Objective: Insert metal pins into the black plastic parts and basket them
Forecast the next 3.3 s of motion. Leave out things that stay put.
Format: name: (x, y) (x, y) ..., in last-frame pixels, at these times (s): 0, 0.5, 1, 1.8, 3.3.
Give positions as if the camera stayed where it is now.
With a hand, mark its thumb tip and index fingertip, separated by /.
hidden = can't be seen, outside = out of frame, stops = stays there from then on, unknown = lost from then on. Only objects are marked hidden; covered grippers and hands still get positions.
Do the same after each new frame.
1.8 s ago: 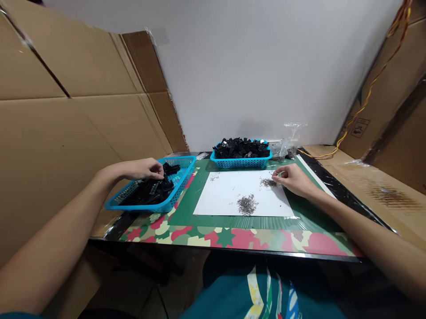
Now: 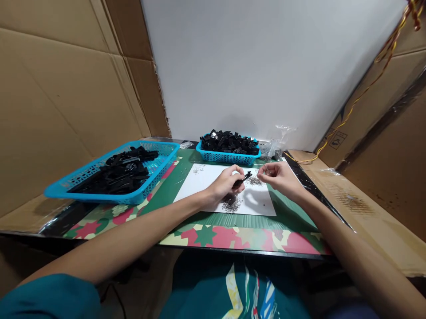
black plastic part: (242, 180) (249, 186) stops
small metal pin: (257, 175) (259, 183) (255, 188) (254, 188) hidden
left hand: (247, 176)/(243, 176) (254, 177)/(249, 187) (252, 176)/(249, 186) (251, 177)/(249, 187) (246, 176)/(244, 187)
right hand: (254, 177)/(260, 180) (256, 184)/(263, 186) (253, 191)/(258, 193) (254, 190)/(257, 193) (257, 170)/(260, 177)

